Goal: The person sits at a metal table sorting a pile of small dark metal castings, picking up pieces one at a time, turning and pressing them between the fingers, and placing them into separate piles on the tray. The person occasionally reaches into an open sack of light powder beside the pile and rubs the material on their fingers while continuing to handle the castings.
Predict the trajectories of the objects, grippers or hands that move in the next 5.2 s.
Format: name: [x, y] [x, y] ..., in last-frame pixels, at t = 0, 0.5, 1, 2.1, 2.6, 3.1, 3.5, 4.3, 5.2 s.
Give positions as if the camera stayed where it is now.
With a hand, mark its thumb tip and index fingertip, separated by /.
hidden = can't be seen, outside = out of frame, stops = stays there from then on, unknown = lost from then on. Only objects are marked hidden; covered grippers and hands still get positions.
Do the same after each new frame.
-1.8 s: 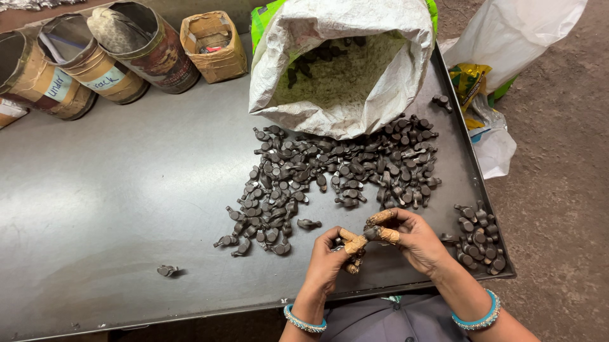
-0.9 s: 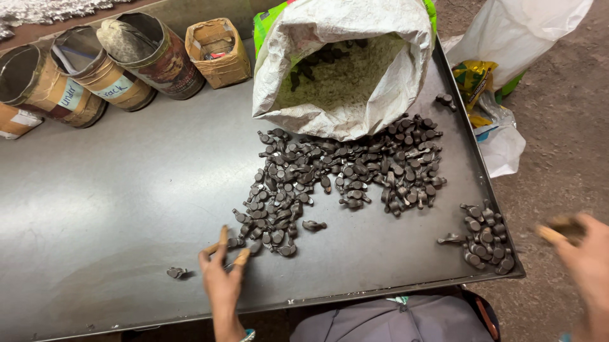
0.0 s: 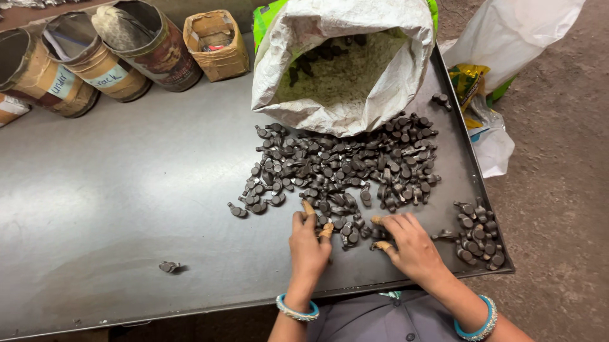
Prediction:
handful of dark metal castings: [325, 236] [306, 264] [322, 225] [341, 262] [346, 249] [355, 256] [356, 259] [324, 244] [329, 242]
small dark metal casting: [378, 234] [377, 229] [391, 227] hidden hidden hidden hidden hidden hidden
small dark metal casting: hidden hidden hidden [365, 220] [376, 229] [374, 231] [376, 233] [532, 252] hidden
small dark metal casting: hidden hidden hidden hidden hidden hidden hidden [358, 232] [364, 246]
left hand: [326, 228]/[315, 216] [311, 271]/[296, 244] [334, 232]/[315, 208] [339, 238]/[347, 235] [368, 248]/[361, 235] [355, 234]/[362, 234] [357, 236]/[365, 236] [326, 229]/[331, 226] [337, 233]/[339, 227]
right hand: [380, 243]/[380, 221] [380, 237]/[384, 219] [403, 226]/[387, 214] [370, 225]/[361, 205] [388, 227]/[383, 213] [383, 223]/[374, 221] [387, 225]/[378, 223] [540, 248]/[551, 240] [372, 259]/[371, 243]

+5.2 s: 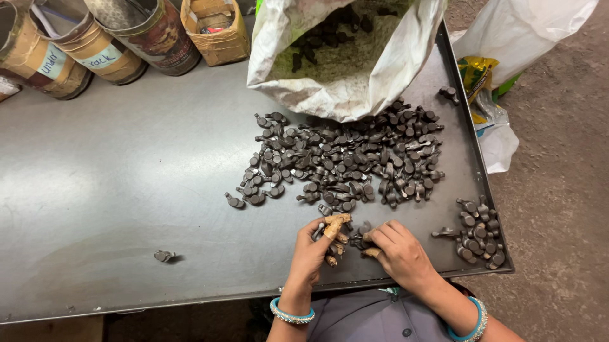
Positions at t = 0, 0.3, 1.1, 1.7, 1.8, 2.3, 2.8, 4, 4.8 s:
handful of dark metal castings: [326, 236] [322, 236] [342, 236] [345, 239] [345, 238] [303, 226] [312, 225] [327, 234] [364, 232]
small dark metal casting: [362, 240] [359, 243] [375, 233] [379, 234] [379, 234] [531, 237] hidden hidden hidden
small dark metal casting: hidden hidden hidden hidden hidden [356, 229] [356, 229] [399, 226] [549, 256]
left hand: [335, 227]/[337, 221] [332, 227]/[333, 221] [353, 232]/[347, 219] [358, 233]/[358, 231] [359, 233]/[359, 232] [318, 226]/[311, 207] [321, 230]/[316, 211] [352, 235]/[350, 223] [372, 233]/[367, 217]
right hand: [369, 254]/[369, 238] [370, 253]/[369, 239] [385, 223]/[372, 224] [388, 221]/[377, 227] [390, 220]/[378, 228] [515, 247]/[520, 233] [417, 242]/[418, 221] [410, 225]/[390, 213] [556, 263]/[558, 245]

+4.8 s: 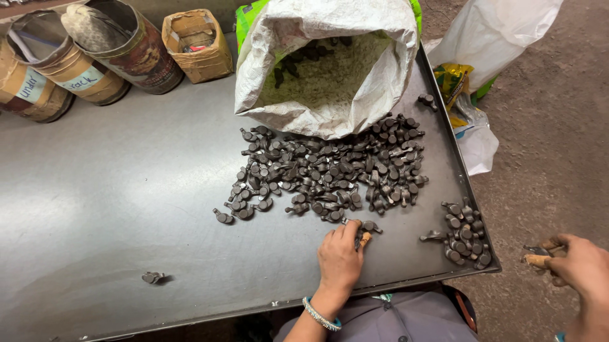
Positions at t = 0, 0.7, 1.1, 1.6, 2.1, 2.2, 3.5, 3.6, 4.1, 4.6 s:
handful of dark metal castings: [356, 239] [347, 257] [351, 265] [324, 244] [322, 232] [324, 234] [332, 249] [332, 249] [335, 249] [292, 235]
small dark metal casting: hidden [365, 243] [378, 242] [426, 228] hidden hidden hidden hidden hidden hidden
small dark metal casting: [371, 226] [371, 226] [371, 226] [371, 226] [371, 226] [361, 227] [365, 230] [365, 230] [369, 235] [527, 240]
left hand: [364, 240]/[358, 224] [343, 234]/[351, 237] [343, 233]/[361, 244] [339, 231]/[346, 226] [334, 227]/[326, 221] [333, 230]/[327, 222] [355, 244]/[348, 232] [354, 244]/[348, 232] [358, 246]/[354, 243] [313, 223]/[301, 212]
right hand: [543, 258]/[544, 241] [375, 253]/[376, 228] [389, 246]/[385, 227] [424, 240]/[426, 225] [378, 237]/[376, 218] [365, 233]/[355, 218] [377, 230]/[380, 217] [377, 230]/[380, 217] [376, 230]/[370, 220] [513, 249]/[506, 230]

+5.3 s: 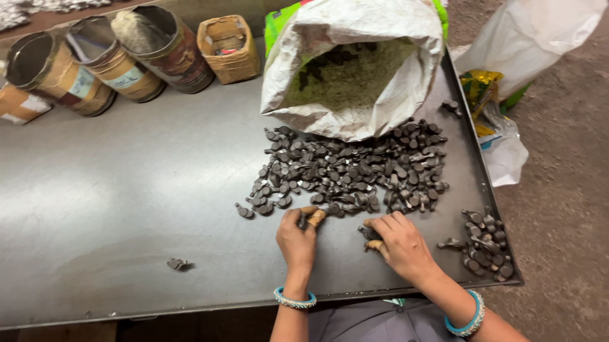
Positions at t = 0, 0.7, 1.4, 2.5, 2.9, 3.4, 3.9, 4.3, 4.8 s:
handful of dark metal castings: [304, 220] [350, 238] [344, 241] [323, 219] [320, 227] [332, 241] [357, 263] [311, 231] [322, 233]
small dark metal casting: [369, 233] [384, 236] [381, 238] hidden hidden hidden hidden hidden hidden
small dark metal casting: hidden hidden hidden [347, 234] [348, 232] [371, 239] [387, 249] [546, 255] hidden
left hand: [320, 215]/[311, 211] [369, 234]/[369, 225] [363, 237]/[362, 229] [336, 219]/[334, 207] [329, 228]/[325, 217] [352, 239]/[351, 237] [364, 243]/[364, 251] [317, 223]/[314, 218] [343, 230]/[340, 223]
right hand: [372, 246]/[372, 223] [391, 231]/[377, 226] [398, 233]/[386, 231] [469, 234]/[483, 221] [358, 243]/[351, 220] [376, 248]/[378, 229] [396, 244]/[388, 236] [542, 246]/[548, 243] [537, 241]/[549, 233]

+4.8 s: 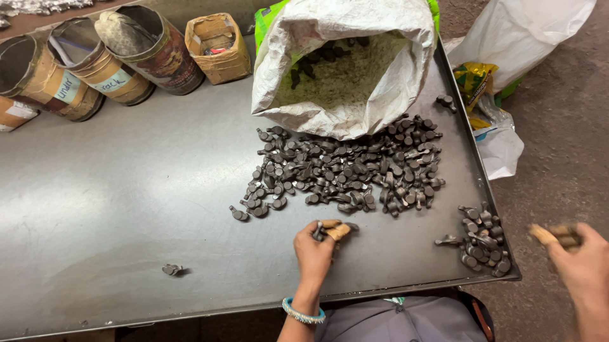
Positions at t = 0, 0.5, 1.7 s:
handful of dark metal castings: [320, 233] [344, 246] [334, 226]
left hand: [340, 229]/[337, 221] [369, 246]/[364, 235] [342, 223]/[340, 211]
right hand: [534, 234]/[546, 225] [428, 247]/[436, 232] [372, 257]/[363, 245]

